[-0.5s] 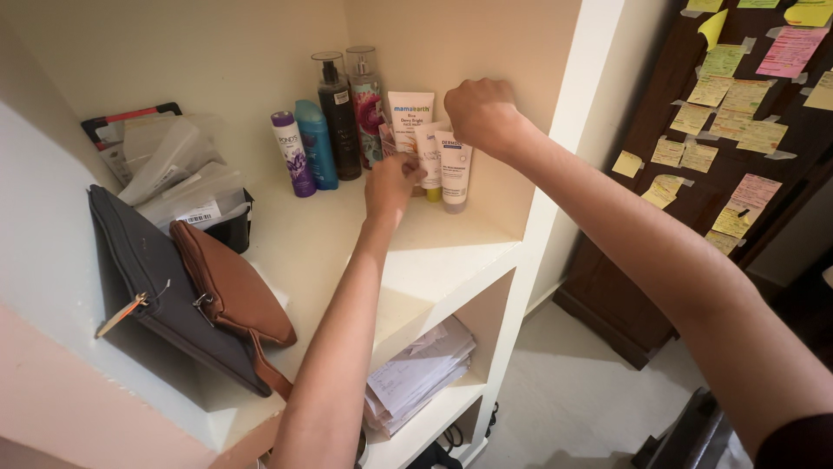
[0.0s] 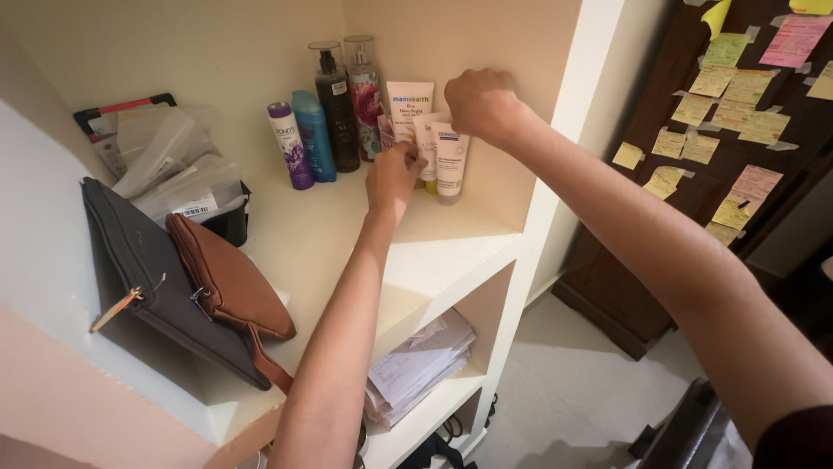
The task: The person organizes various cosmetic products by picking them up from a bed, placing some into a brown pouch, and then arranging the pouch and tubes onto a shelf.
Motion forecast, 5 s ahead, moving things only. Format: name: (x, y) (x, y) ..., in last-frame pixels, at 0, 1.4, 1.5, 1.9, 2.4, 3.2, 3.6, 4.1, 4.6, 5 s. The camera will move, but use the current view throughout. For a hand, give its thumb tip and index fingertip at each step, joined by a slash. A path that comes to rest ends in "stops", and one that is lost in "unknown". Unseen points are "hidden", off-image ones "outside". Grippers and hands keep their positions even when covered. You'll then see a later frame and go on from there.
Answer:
small clear bottle with red cap: hidden outside outside outside outside outside outside outside (561, 462) (452, 424)
slim gold bottle: hidden outside outside outside outside outside outside outside (658, 354) (455, 263)
left hand: (423, 163)/(417, 157) outside outside outside outside outside outside outside outside outside/(495, 454)
right hand: (467, 122)/(469, 112) outside outside outside outside outside outside outside (684, 390)/(675, 368) (454, 286)/(460, 257)

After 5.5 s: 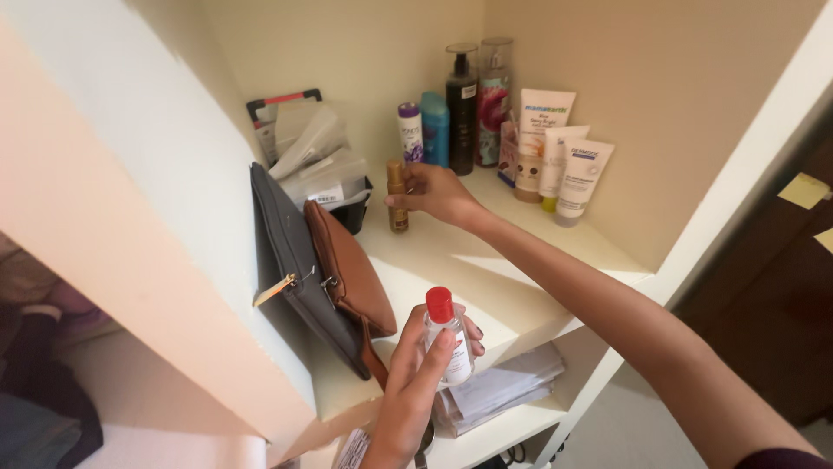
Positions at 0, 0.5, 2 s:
small clear bottle with red cap: (448, 339) (455, 333) (436, 201)
slim gold bottle: (397, 197) (384, 206) (403, 213)
left hand: (447, 332)/(464, 315) (454, 323)/(469, 306) (476, 305)/(472, 281)
right hand: (389, 203)/(397, 186) (395, 238)/(393, 216) (441, 222)/(432, 195)

